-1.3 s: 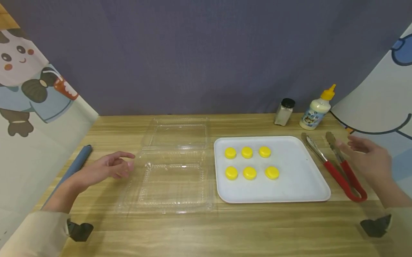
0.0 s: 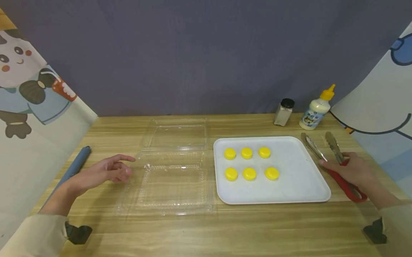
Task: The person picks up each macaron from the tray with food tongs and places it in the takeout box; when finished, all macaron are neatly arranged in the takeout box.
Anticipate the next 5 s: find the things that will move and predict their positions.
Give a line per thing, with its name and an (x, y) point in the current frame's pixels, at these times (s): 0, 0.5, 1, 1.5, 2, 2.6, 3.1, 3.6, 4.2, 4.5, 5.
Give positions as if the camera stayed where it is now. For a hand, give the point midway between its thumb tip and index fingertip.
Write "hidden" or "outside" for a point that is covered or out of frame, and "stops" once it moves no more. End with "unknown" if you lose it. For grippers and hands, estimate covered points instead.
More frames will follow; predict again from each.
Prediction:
red-handled metal tongs: (335, 166) (336, 166) (336, 166) (336, 165) (336, 159) (344, 152) (345, 147) (342, 144) (322, 148) (317, 154) (313, 169)
right hand: (341, 160) (338, 167) (341, 169) (344, 166) (345, 160) (355, 158) (354, 153) (352, 149) (333, 153) (328, 159) (323, 172)

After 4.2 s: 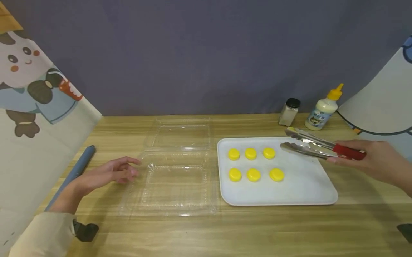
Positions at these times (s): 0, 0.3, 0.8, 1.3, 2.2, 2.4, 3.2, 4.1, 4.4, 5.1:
red-handled metal tongs: (328, 149) (323, 155) (319, 170) (315, 175) (313, 176) (314, 172) (293, 157) (221, 157) (202, 160) (183, 164)
yellow macaron: (277, 175) (277, 175) (277, 175) (277, 175) (276, 171) (276, 168) (255, 154) (190, 160) (173, 163) (157, 170)
right hand: (340, 154) (334, 161) (330, 174) (324, 181) (320, 181) (320, 178) (298, 161) (223, 164) (204, 164) (187, 172)

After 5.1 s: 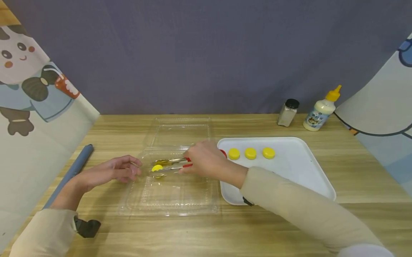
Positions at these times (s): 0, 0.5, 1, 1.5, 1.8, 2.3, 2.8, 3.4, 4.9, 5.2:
red-handled metal tongs: (184, 163) (180, 165) (184, 161) (200, 155) (218, 153) (245, 150) (259, 152) (281, 162) (285, 171) (287, 166)
yellow macaron: (254, 175) (254, 175) (254, 175) (254, 175) (254, 175) (254, 175) (254, 175) (254, 175) (253, 171) (253, 165)
right hand: (188, 171) (184, 173) (184, 168) (202, 158) (221, 157) (249, 152) (264, 154) (285, 164) (290, 175) (291, 170)

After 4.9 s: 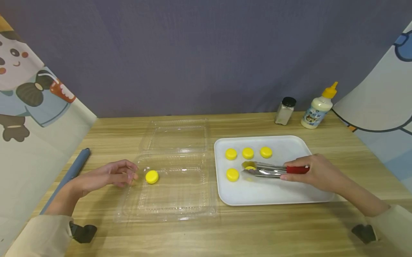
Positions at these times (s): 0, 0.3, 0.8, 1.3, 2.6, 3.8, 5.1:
red-handled metal tongs: (283, 171) (284, 166) (271, 153) (241, 146) (194, 166) (198, 163) (259, 161)
yellow macaron: (250, 171) (250, 165) (236, 153) (206, 149) (169, 172) (170, 176) (170, 176)
right hand: (287, 175) (288, 169) (276, 156) (243, 148) (198, 173) (199, 165) (262, 162)

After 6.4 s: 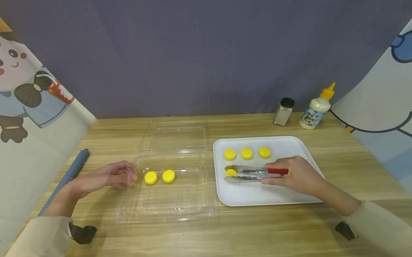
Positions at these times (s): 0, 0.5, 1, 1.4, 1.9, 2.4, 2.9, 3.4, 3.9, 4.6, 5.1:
red-handled metal tongs: (264, 174) (265, 173) (266, 172) (265, 172) (266, 168) (261, 155) (233, 157) (213, 161) stops
yellow macaron: (231, 174) (232, 173) (233, 172) (232, 173) (232, 168) (224, 155) (197, 161) (183, 167) (182, 169) (184, 172) (184, 173)
right hand: (266, 179) (267, 179) (268, 176) (267, 177) (270, 172) (264, 159) (234, 160) (216, 168) stops

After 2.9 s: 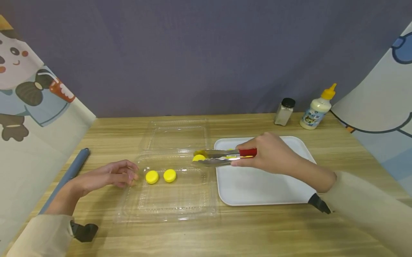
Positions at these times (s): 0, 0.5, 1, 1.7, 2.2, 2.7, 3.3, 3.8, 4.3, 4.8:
red-handled metal tongs: (234, 156) (215, 161) (211, 162) (211, 162) (213, 162) (221, 158) (244, 149) (275, 145) (294, 148) (301, 150)
yellow macaron: (199, 160) (184, 167) (184, 169) (186, 171) stops
right hand: (236, 160) (217, 168) (214, 167) (215, 170) (215, 167) (222, 160) (247, 151) (280, 146) (299, 147) (305, 152)

